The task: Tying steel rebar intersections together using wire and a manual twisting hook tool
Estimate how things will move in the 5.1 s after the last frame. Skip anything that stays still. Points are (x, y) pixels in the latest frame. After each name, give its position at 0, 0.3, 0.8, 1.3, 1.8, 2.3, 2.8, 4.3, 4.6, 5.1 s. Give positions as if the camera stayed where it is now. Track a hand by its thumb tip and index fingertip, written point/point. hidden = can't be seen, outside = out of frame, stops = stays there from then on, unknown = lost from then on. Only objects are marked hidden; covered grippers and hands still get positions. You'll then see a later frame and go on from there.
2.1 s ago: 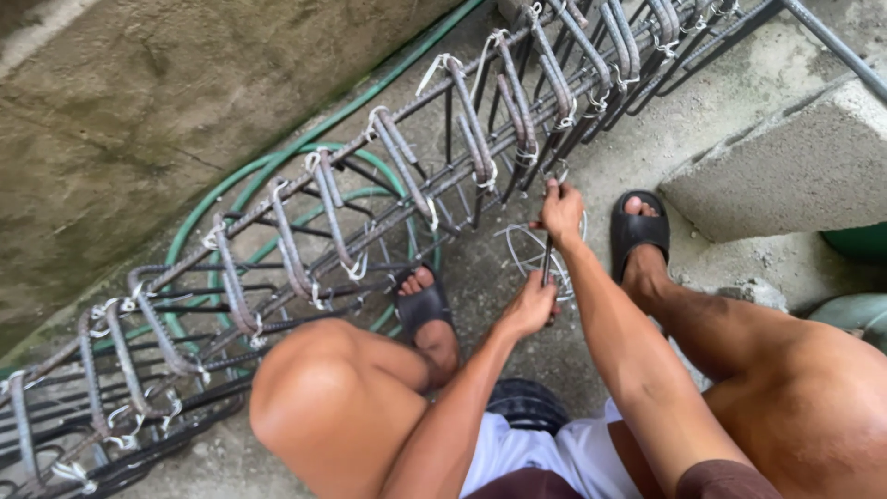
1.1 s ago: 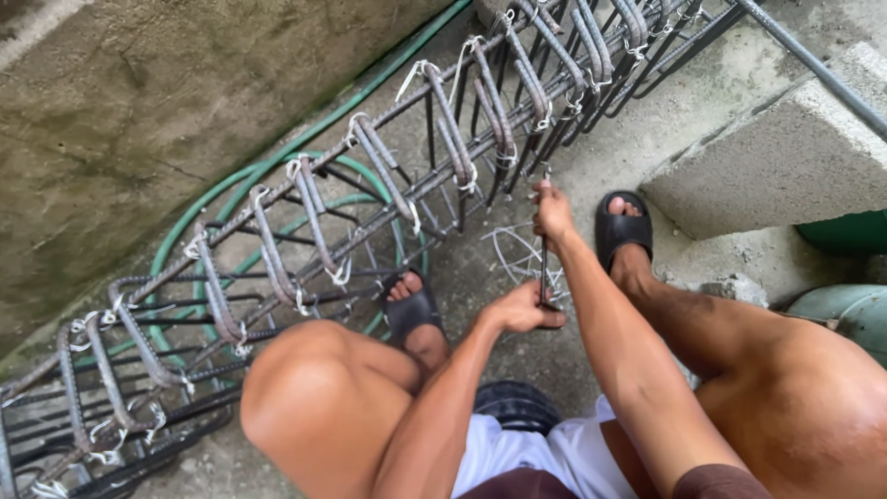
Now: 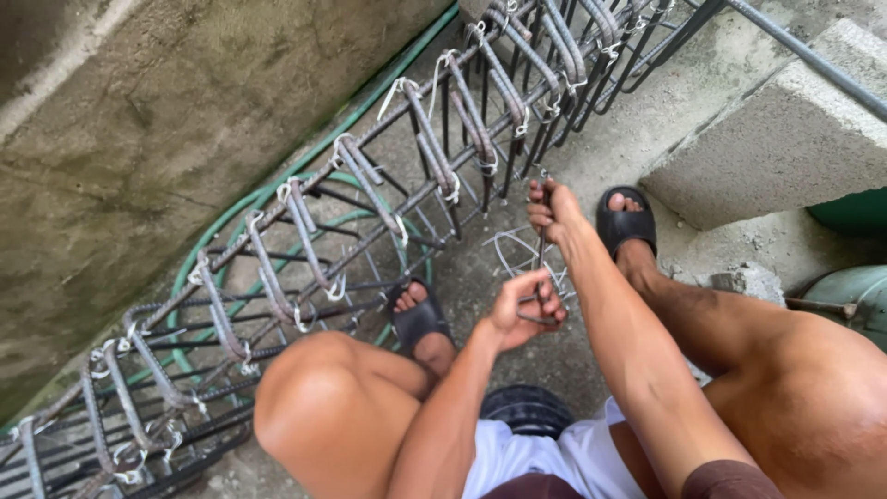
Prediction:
left hand: (543, 266)/(546, 291) (562, 286)/(554, 299) (561, 284)/(541, 294) (568, 290)/(561, 305) (581, 309)/(540, 309) (546, 285)/(552, 282) (552, 289)/(552, 288) (571, 318)/(536, 292) (566, 311)/(541, 295) (555, 288)/(555, 295)
right hand: (547, 178)/(534, 182) (550, 179)/(534, 183) (525, 181)/(544, 190) (542, 188)/(546, 202) (546, 180)/(534, 190) (548, 179)/(534, 185) (544, 176)/(532, 182) (541, 179)/(542, 190) (546, 178)/(533, 193) (546, 183)/(529, 193)

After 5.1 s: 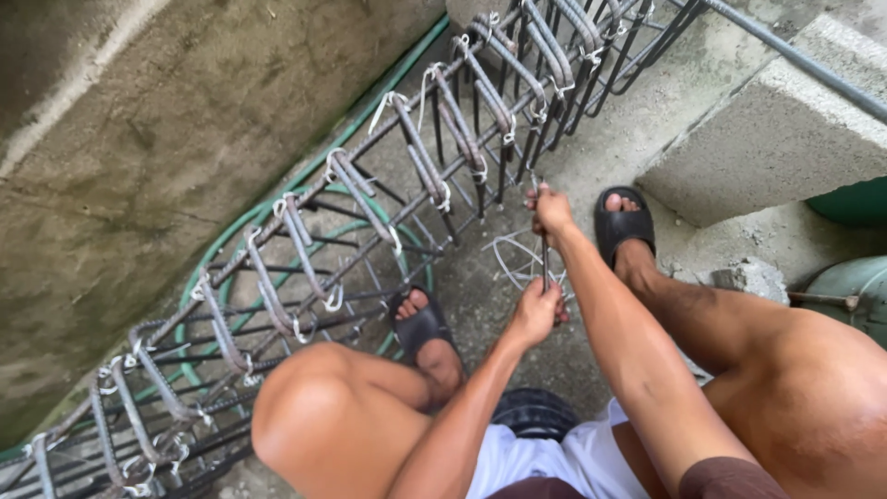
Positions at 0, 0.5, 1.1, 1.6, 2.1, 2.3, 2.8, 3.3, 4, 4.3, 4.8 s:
steel twisting hook tool: (543, 251) (552, 257) (544, 257) (547, 262) (546, 262) (544, 264) (539, 257) (540, 255) (538, 253) (544, 250) (561, 255)
left hand: (557, 292)/(557, 299) (565, 295)/(569, 299) (584, 321)/(553, 316) (567, 311)/(553, 312) (569, 312)/(567, 287) (566, 300)/(562, 291) (571, 299)/(560, 291) (572, 302)/(563, 295) (564, 314)/(554, 302) (576, 311)/(564, 301) (590, 320)/(592, 284)
right hand: (545, 187)/(529, 198) (544, 187)/(531, 195) (531, 193)/(532, 203) (543, 193)/(531, 200) (538, 196)/(529, 201) (539, 195)/(529, 202) (525, 199)/(530, 201) (527, 195)/(534, 193) (535, 186)/(533, 193) stops

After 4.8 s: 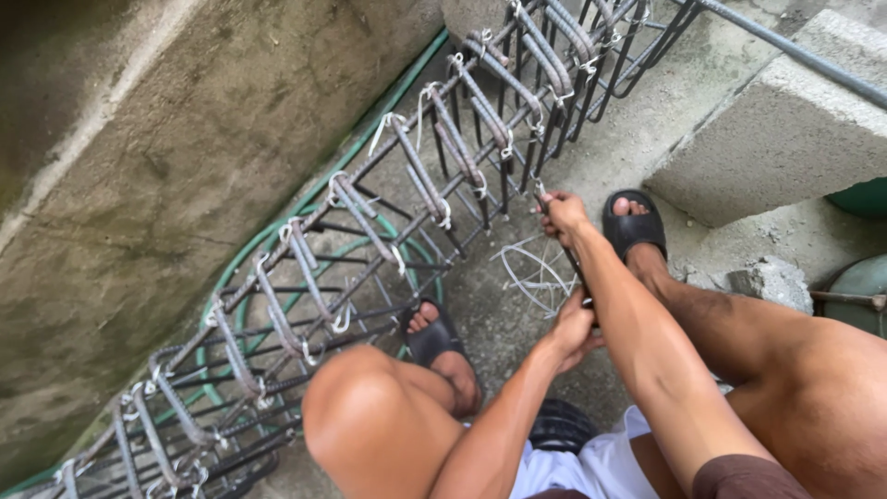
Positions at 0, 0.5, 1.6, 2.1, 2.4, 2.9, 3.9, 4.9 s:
steel twisting hook tool: (570, 255) (572, 256) (561, 258) (552, 250) (549, 248) (549, 245) (544, 229) (534, 239)
twisted silver wire tie: (539, 186) (543, 186) (542, 181) (540, 179) (542, 180) (543, 181) (550, 181) (565, 176)
left hand: (600, 321)/(602, 284) (602, 327)/(608, 297) (581, 306)/(594, 307) (588, 310)/(570, 323) (587, 308)/(563, 318) (590, 307)/(556, 310) (580, 304)/(541, 285) (540, 309)/(498, 275)
right hand: (547, 189)/(543, 196) (551, 192)/(546, 197) (544, 193)/(539, 194) (544, 190)/(537, 193) (546, 192)/(535, 194) (541, 193)/(534, 195) (533, 191)/(535, 190) (559, 179)/(561, 181)

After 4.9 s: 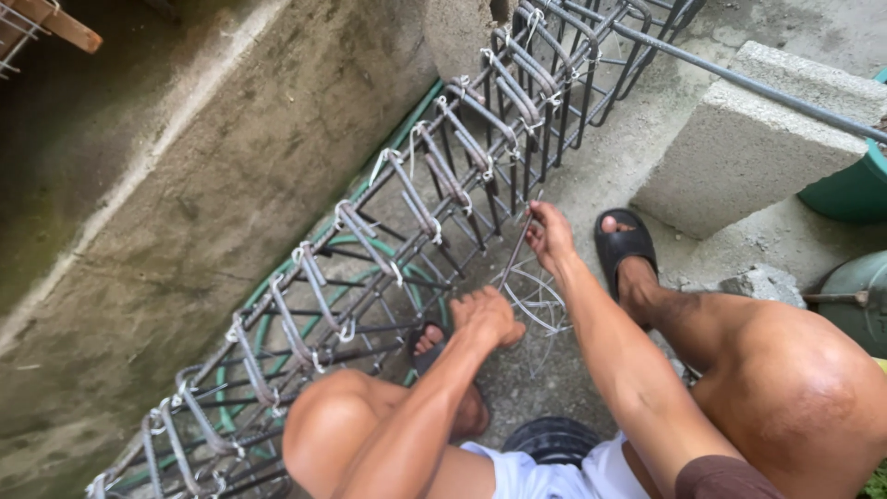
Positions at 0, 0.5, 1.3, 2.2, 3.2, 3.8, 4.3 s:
steel twisting hook tool: (513, 258) (455, 256) (344, 194) (355, 189) (372, 183) (364, 175) (203, 201)
length of silver tie wire: hidden hidden hidden hidden (554, 264) (556, 272) (567, 299)
left hand: (522, 321)/(482, 293) (441, 294)/(429, 302) (333, 311)/(341, 324) (339, 320)/(347, 326) (354, 310)/(363, 301) (351, 309)/(361, 302) (297, 305)/(330, 317)
right hand: (531, 202)/(534, 204) (531, 217)/(527, 223) (494, 229)/(513, 195) (510, 206)/(516, 199) (543, 280)/(556, 289) (560, 284)/(573, 279) (555, 283)/(562, 285)

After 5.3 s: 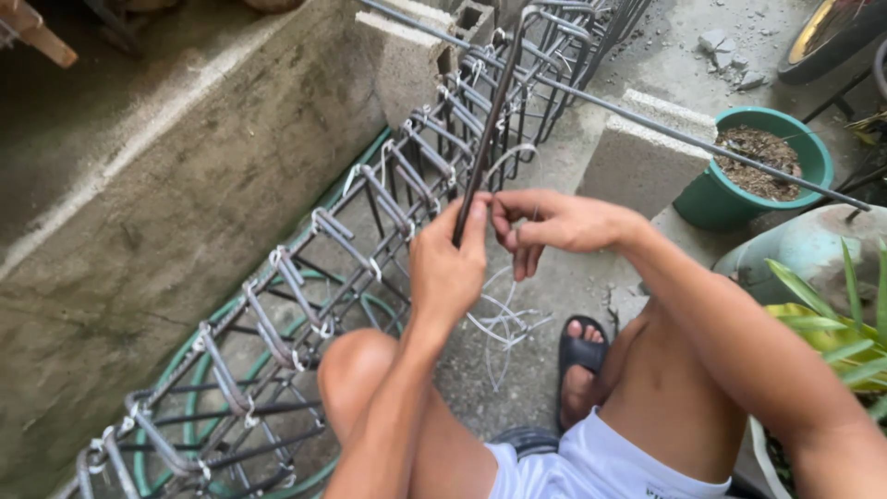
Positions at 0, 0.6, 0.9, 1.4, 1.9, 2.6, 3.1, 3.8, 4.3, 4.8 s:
steel twisting hook tool: (484, 146) (523, 173) (575, 194) (584, 220) (572, 216) (596, 240) (543, 236) (545, 228) (547, 241) (527, 246)
length of silver tie wire: (496, 187) (519, 209) (545, 223) (559, 224) (565, 244) (581, 260) (538, 228) (563, 229) (564, 243) (538, 221)
left hand: (478, 211)/(488, 198) (519, 219)/(526, 226) (566, 252)/(546, 247) (553, 263)/(547, 249) (585, 282)/(529, 246) (570, 285)/(584, 294) (523, 271)/(523, 287) (536, 276)/(549, 288) (551, 279)/(560, 303) (498, 271)/(498, 259)
right hand: (514, 233)/(508, 230) (551, 133)/(515, 167) (577, 150)/(558, 186) (593, 156)/(569, 194) (598, 157)/(572, 204) (573, 142)/(585, 202) (576, 149)/(576, 167) (602, 138)/(595, 177) (577, 140)/(585, 179) (549, 169)/(545, 209)

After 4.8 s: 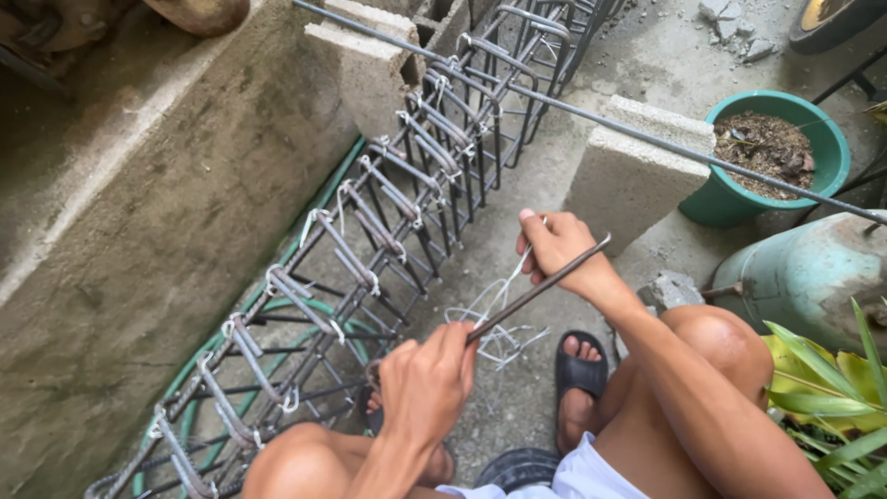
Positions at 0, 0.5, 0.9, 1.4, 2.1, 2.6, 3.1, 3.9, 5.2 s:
steel twisting hook tool: (502, 315) (504, 308) (492, 297) (479, 309) (483, 348) (472, 304) (481, 233) (560, 127) (554, 196)
length of silver tie wire: (527, 255) (539, 256) (547, 249) (547, 255) (556, 270) (541, 283) (526, 295) (526, 295) hidden
left hand: (470, 343)/(469, 331) (493, 341)/(496, 350) (498, 337)/(503, 351) (487, 343)/(507, 355) (478, 371)/(477, 353) (466, 348)/(466, 324) (420, 292)/(416, 302) (477, 97)/(461, 88) (472, 80)/(462, 80)
right hand: (529, 215)/(527, 258) (541, 199)/(540, 255) (552, 187)/(549, 245) (547, 187)/(545, 247) (536, 242)/(558, 246) (506, 242)/(520, 253) (496, 246)/(489, 253) (565, 131)/(557, 132) (569, 228)/(590, 222)

